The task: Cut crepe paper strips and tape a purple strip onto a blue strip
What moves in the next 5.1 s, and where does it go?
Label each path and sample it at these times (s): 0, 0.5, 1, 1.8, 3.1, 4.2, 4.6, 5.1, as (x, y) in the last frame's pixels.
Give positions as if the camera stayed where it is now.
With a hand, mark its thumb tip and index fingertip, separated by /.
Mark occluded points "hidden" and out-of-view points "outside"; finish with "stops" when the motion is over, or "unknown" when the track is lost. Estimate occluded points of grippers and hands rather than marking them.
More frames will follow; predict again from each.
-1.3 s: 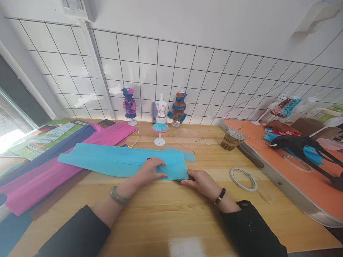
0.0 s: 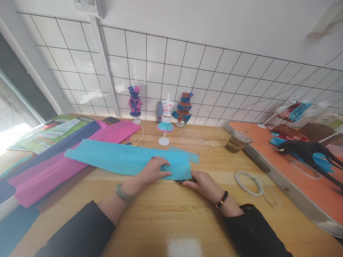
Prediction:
left hand: (172, 174)/(171, 167) (171, 173)/(170, 167) (169, 168)/(169, 169) unknown

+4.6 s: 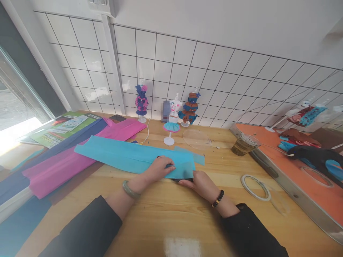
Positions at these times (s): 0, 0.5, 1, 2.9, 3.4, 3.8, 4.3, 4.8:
right hand: (180, 182)/(189, 183) (180, 182)/(189, 183) (180, 181)/(190, 184) (183, 185)/(186, 180) (182, 183)/(185, 179) (181, 182)/(184, 179) (179, 183)/(182, 178) (178, 183)/(180, 179)

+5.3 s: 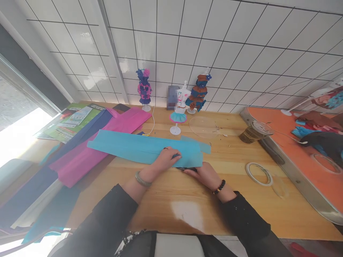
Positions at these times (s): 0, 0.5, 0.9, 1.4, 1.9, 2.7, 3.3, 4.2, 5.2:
small black thread snips: (187, 169) (185, 168) (185, 168) (185, 168) (185, 168) (184, 168) (181, 168) stops
right hand: (185, 171)/(187, 167) (182, 170)/(187, 169) (183, 171)/(184, 165) (182, 171)/(184, 166) (182, 170)/(184, 165) (181, 171)/(184, 166) (179, 171)/(183, 168) (179, 170)/(183, 167) (177, 170)/(181, 168)

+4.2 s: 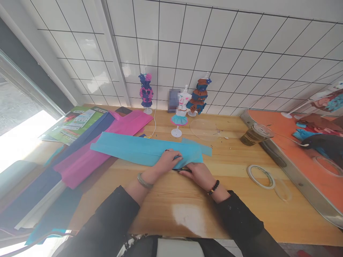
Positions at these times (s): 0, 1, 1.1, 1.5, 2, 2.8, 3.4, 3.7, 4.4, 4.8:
left hand: (182, 158)/(182, 159) (182, 158)/(183, 159) (182, 158)/(183, 159) (182, 158)/(183, 160) (171, 158)/(172, 150) (172, 157)/(171, 157) stops

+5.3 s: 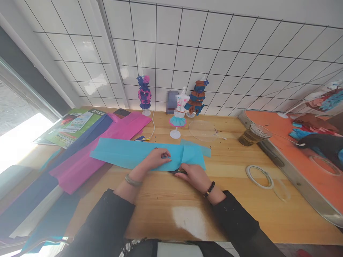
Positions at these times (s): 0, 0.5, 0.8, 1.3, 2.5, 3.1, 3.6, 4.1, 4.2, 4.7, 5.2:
small black thread snips: (178, 171) (177, 171) (175, 171) (174, 171) (173, 171) (170, 171) (170, 171) (170, 170) (170, 170) (183, 180) (202, 155)
right hand: (176, 174)/(181, 172) (176, 174)/(180, 171) (173, 174)/(178, 171) (173, 174)/(177, 172) (171, 174)/(176, 171) (168, 174)/(173, 170) (168, 173)/(173, 171) (168, 173)/(173, 171) (168, 174)/(173, 171) (181, 188)/(183, 178) (199, 160)/(202, 160)

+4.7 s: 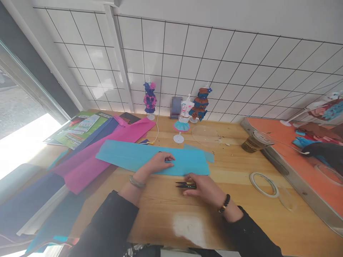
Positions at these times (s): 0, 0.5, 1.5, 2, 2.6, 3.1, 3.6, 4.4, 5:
light blue crepe paper sheet: (152, 158) (153, 158) (173, 164) stops
small black thread snips: (186, 185) (205, 160) (225, 164) (210, 182) (214, 185) (225, 185) (212, 182) (197, 180) (197, 180)
left hand: (173, 165)/(175, 161) (173, 166)/(175, 162) (177, 169)/(178, 163) (183, 170)/(181, 169) (183, 165)/(181, 169) (183, 164)/(180, 169) (182, 164)/(180, 169) (183, 171)/(182, 167) (185, 178)/(185, 166)
right hand: (185, 192)/(187, 183) (202, 165)/(206, 165) (222, 166)/(225, 166) (208, 185)/(209, 182) (214, 188)/(214, 185) (223, 188)/(224, 186) (211, 184)/(212, 183) (195, 183)/(198, 180) (196, 183)/(199, 181)

